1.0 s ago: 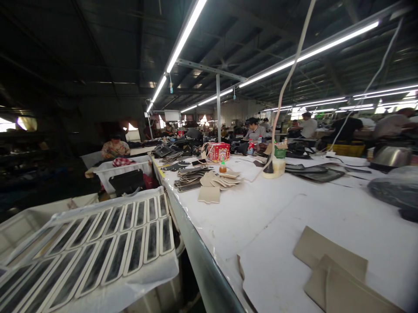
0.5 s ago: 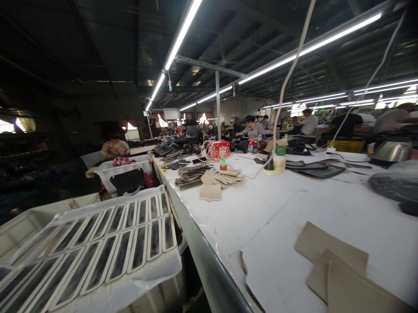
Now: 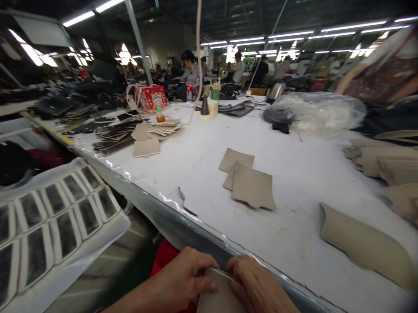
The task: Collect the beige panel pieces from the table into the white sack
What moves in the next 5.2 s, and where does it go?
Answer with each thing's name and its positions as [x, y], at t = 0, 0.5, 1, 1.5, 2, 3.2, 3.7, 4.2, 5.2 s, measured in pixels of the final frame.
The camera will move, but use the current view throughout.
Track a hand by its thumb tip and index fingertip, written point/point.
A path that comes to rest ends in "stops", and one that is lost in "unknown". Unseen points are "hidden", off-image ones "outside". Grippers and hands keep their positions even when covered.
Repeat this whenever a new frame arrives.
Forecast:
beige panel piece: [217, 296] [219, 306] [224, 308] [230, 308] outside [225, 301] [232, 290] [269, 267] [340, 223]
beige panel piece: [253, 186] [253, 186] [253, 186] [253, 186] [253, 186] [253, 186] [253, 186] [253, 186] [279, 231]
left hand: [220, 287]/[220, 289] [223, 286]/[218, 297] [231, 288]/[231, 304] [234, 287]/[233, 303] [238, 288]/[236, 305] [227, 276]/[216, 293] [227, 271]/[213, 283] [249, 204]/[257, 190] unknown
right hand: [240, 279]/[234, 287] [239, 282]/[237, 291] [240, 288]/[247, 297] [250, 296]/[252, 305] [252, 296]/[260, 308] [258, 298]/[261, 309] [264, 274]/[264, 291] unknown

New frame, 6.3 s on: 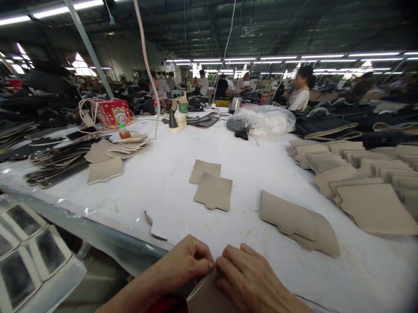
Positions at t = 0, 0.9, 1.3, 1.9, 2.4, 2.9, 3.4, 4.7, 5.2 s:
beige panel piece: [209, 296] [212, 302] [200, 289] outside outside outside outside hidden [309, 224]
beige panel piece: [214, 191] [214, 191] [214, 191] [214, 191] [214, 191] [214, 191] [214, 191] [214, 191] [224, 200]
left hand: [212, 270]/[211, 277] [213, 275]/[208, 280] [198, 255]/[196, 262] [189, 296]/[196, 301] [195, 294]/[206, 303] [212, 296]/outside [210, 298]/[213, 309] [210, 211]/[208, 204] [208, 194]/[209, 193]
right hand: [222, 271]/[222, 279] [223, 279]/[225, 281] [211, 299]/[222, 300] [222, 292]/[211, 292] [219, 298]/[217, 307] [228, 312]/[226, 307] [235, 306]/[241, 310] unknown

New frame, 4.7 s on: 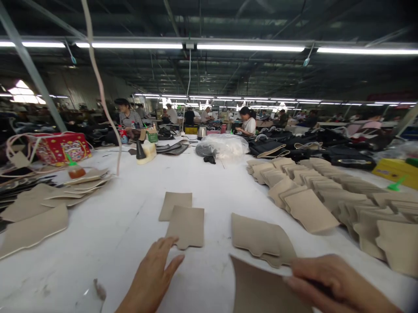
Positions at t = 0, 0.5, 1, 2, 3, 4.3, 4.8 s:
beige panel piece: hidden [268, 240] [252, 234] stops
beige panel piece: [186, 227] [195, 234] [191, 306] outside outside outside outside
left hand: [179, 253]/[177, 243] [177, 231]/[179, 229] [175, 287]/[174, 297] outside outside outside outside

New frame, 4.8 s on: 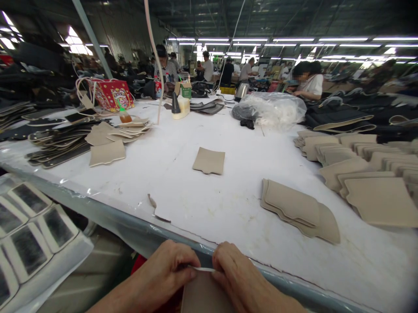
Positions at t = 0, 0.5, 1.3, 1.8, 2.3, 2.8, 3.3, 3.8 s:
beige panel piece: [204, 293] [209, 301] [216, 298] [223, 302] [221, 304] stops
left hand: [192, 273]/[197, 283] [206, 277]/[207, 290] [208, 270]/[204, 285] [218, 278]/[217, 291] [216, 279]/[216, 290] [213, 279]/[214, 288] [218, 276]/[213, 290] [211, 269]/[213, 285]
right hand: [222, 271]/[218, 277] [223, 278]/[220, 285] [230, 280]/[234, 287] [235, 282]/[240, 288] [234, 283]/[244, 296] [227, 276]/[243, 293] [229, 278]/[243, 296] [230, 282]/[242, 297]

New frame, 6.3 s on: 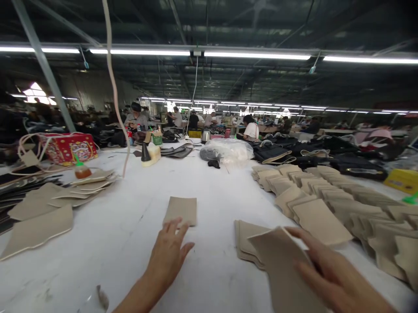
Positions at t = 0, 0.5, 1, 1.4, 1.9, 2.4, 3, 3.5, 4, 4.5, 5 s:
beige panel piece: [286, 270] [266, 244] stops
beige panel piece: [181, 210] [188, 224] outside outside outside outside outside outside outside outside outside
left hand: [189, 242]/[189, 227] [171, 240]/[184, 232] [172, 302]/[179, 288] outside outside outside outside outside outside outside outside
right hand: [292, 256]/[281, 234] [231, 234]/[230, 228] [212, 293]/[209, 291] outside outside outside outside outside outside outside outside

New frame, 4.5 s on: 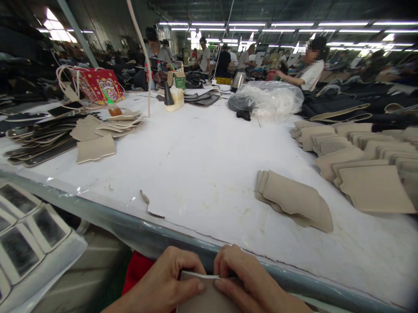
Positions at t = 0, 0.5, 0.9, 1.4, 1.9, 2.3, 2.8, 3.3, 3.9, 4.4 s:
beige panel piece: [206, 296] [209, 294] [212, 292] [228, 296] [222, 295] [210, 286] [257, 238] [304, 189] [296, 194] [297, 196]
left hand: [206, 285]/[201, 294] [209, 284]/[206, 298] [204, 284]/[196, 297] [225, 286]/[218, 300] [221, 279]/[212, 294] [197, 269]/[188, 287] unknown
right hand: [222, 282]/[225, 285] [220, 297]/[215, 288] [230, 294]/[231, 289] [232, 292]/[233, 296] [221, 281]/[232, 298] [228, 271]/[240, 295] unknown

